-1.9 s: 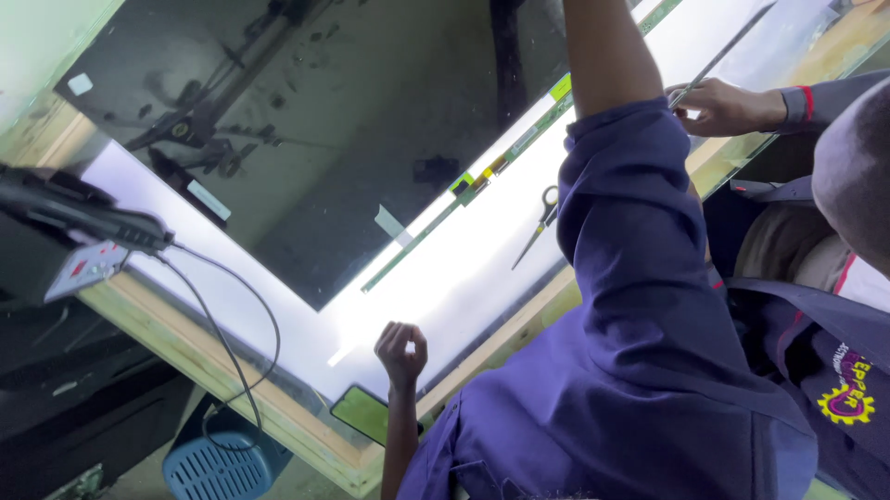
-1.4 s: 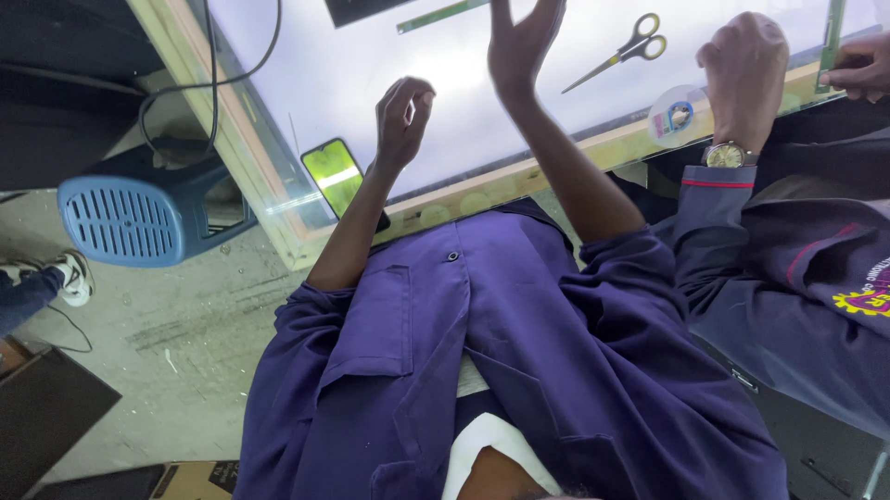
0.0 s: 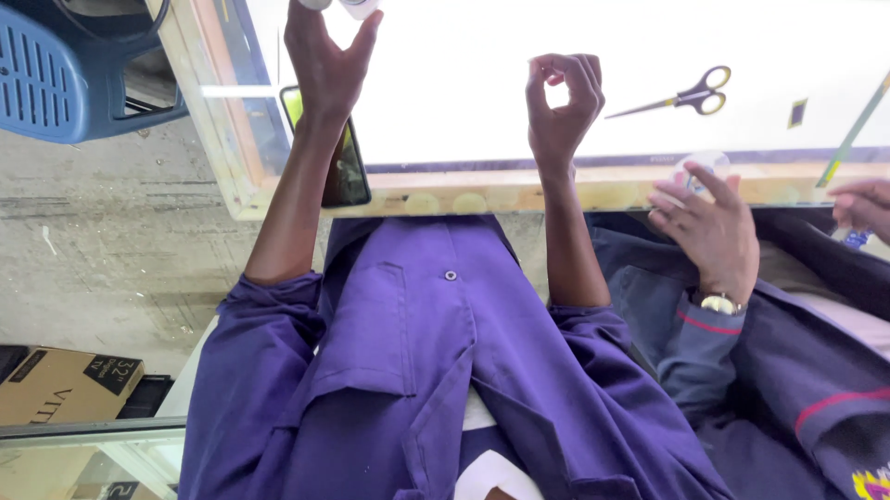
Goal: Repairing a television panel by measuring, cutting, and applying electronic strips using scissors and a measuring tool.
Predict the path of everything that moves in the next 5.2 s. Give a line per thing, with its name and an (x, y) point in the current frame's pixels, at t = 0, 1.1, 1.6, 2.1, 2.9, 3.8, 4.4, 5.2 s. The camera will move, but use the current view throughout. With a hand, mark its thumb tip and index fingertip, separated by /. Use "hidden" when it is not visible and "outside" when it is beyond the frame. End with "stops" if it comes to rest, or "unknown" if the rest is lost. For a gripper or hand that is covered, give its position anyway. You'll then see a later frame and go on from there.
small white cotton wad: hidden outside outside outside outside outside (605, 41) outside
right hand: (540, 58)/(535, 65) outside outside outside outside outside (744, 42)/(741, 45) outside

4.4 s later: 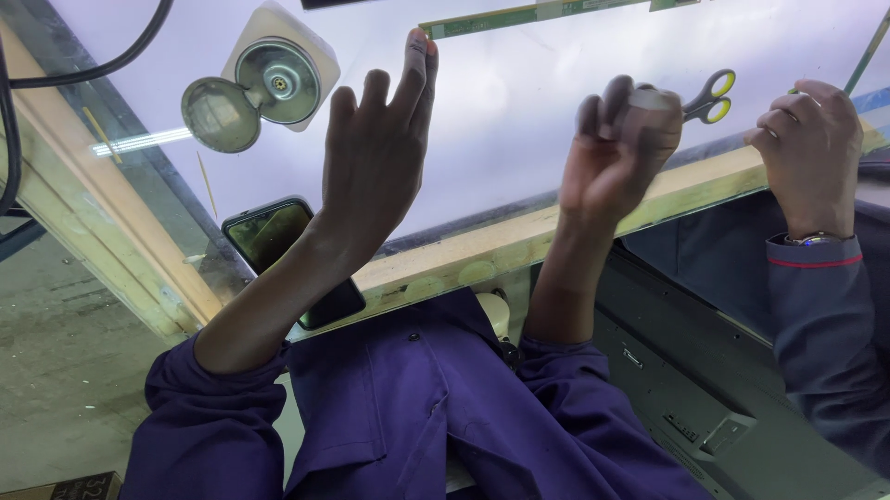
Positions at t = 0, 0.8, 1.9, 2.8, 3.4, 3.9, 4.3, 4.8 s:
small white cotton wad: (645, 99) (452, 25) outside hidden hidden hidden hidden hidden
loose green circuit board strip: (868, 53) (868, 53) (868, 53) outside outside outside outside outside
left hand: (389, 113)/(421, 42) (397, 118)/(439, 38) (458, 148)/(507, 80) (520, 219)/(533, 213) (520, 145)/(533, 140) (551, 71)/(547, 18) (547, 78)/(541, 17) (542, 77)/(534, 22)
right hand: (856, 97)/(853, 100) (462, 12)/(461, 30) outside (887, 86)/(884, 89) outside outside outside outside

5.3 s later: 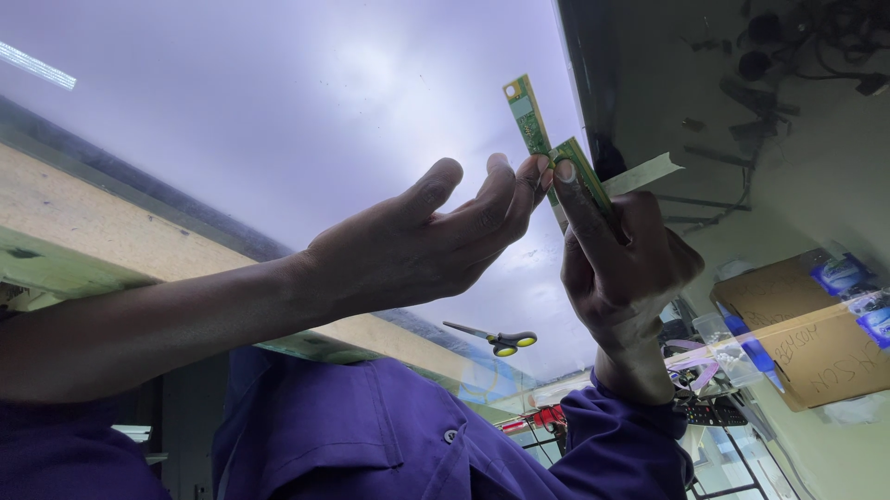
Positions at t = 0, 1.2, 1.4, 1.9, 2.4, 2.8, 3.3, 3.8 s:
loose green circuit board strip: (587, 182) (588, 154) (589, 170) (589, 164) (584, 142) (584, 154) (579, 146) (579, 128)
right hand: (600, 193)/(563, 167) (591, 176)/(558, 153) (588, 179)/(558, 155) (591, 175)/(558, 149) (579, 165)/(556, 135) (580, 165)/(554, 134) (576, 164)/(551, 131) (567, 155)/(548, 121)

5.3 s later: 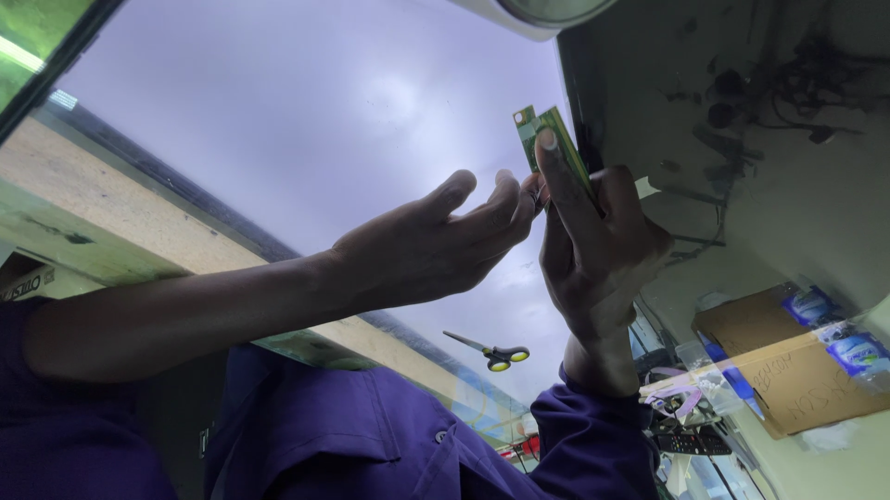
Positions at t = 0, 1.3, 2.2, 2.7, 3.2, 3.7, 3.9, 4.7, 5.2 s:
loose green circuit board strip: (570, 156) (609, 181) (580, 190) (581, 187) (578, 176) (590, 176) (573, 191) (573, 261) (570, 194)
left hand: (493, 226)/(538, 181) (492, 225)/(544, 178) (494, 223)/(548, 179) (490, 223)/(514, 183) (493, 226)/(518, 185) (492, 225)/(528, 178) (498, 225)/(529, 184) unknown
right hand: (560, 166)/(545, 137) (596, 209)/(594, 178) (588, 209)/(552, 185) (579, 194)/(554, 172) (574, 190)/(551, 168) (583, 195)/(571, 176) (567, 208)/(558, 188) (580, 282)/(565, 244) (563, 204)/(576, 175)

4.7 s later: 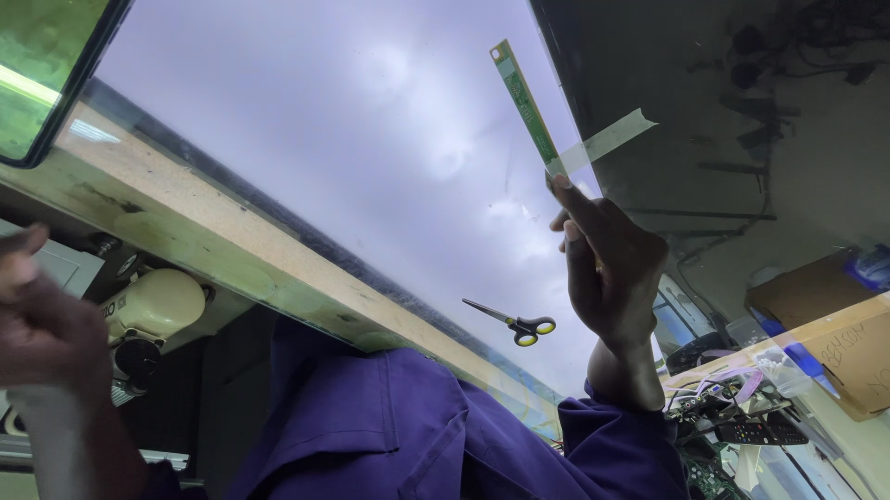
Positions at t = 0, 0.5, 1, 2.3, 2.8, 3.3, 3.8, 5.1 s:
loose green circuit board strip: (567, 201) (558, 138) (586, 149) (561, 121) (566, 134) (555, 134) (559, 131) (554, 122)
right hand: (577, 222)/(557, 186) (555, 152)/(560, 117) (570, 141)/(583, 123) (561, 125)/(560, 115) (564, 131)/(565, 115) (559, 138)/(552, 111) (564, 135)/(553, 111) (555, 126)/(544, 101)

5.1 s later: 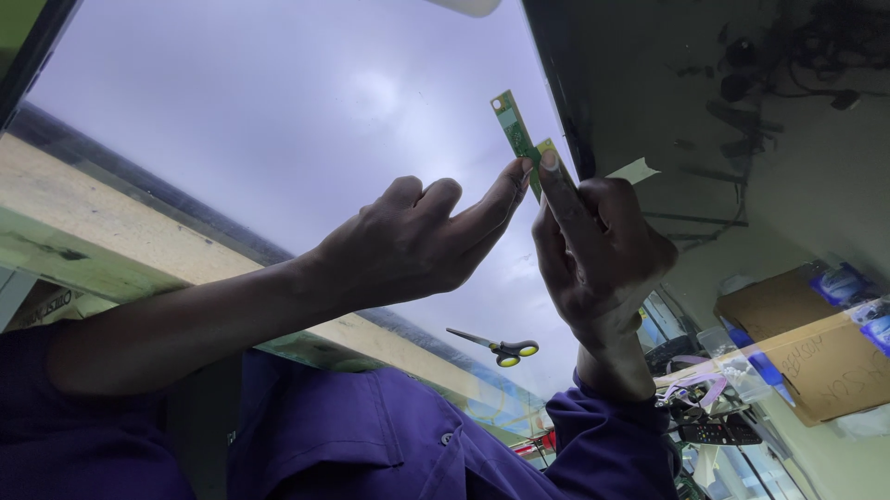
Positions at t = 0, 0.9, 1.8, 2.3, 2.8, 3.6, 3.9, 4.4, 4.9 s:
loose green circuit board strip: (553, 174) (542, 147) (545, 133) (541, 125) (538, 124) (544, 125) (553, 151) (572, 241) (564, 272)
left hand: (470, 206)/(517, 175) (462, 208)/(515, 178) (465, 208)/(513, 179) (469, 209)/(510, 178) (471, 209)/(510, 181) (466, 204)/(517, 177) (468, 205)/(517, 184) (437, 130)/(508, 92) (474, 141)/(454, 168)
right hand: (554, 174)/(545, 154) (547, 158)/(541, 130) (539, 144)/(538, 113) (545, 137)/(537, 106) (541, 133)/(532, 103) (548, 138)/(544, 109) (549, 159)/(552, 127) (561, 229)/(567, 203) (555, 258)/(565, 237)

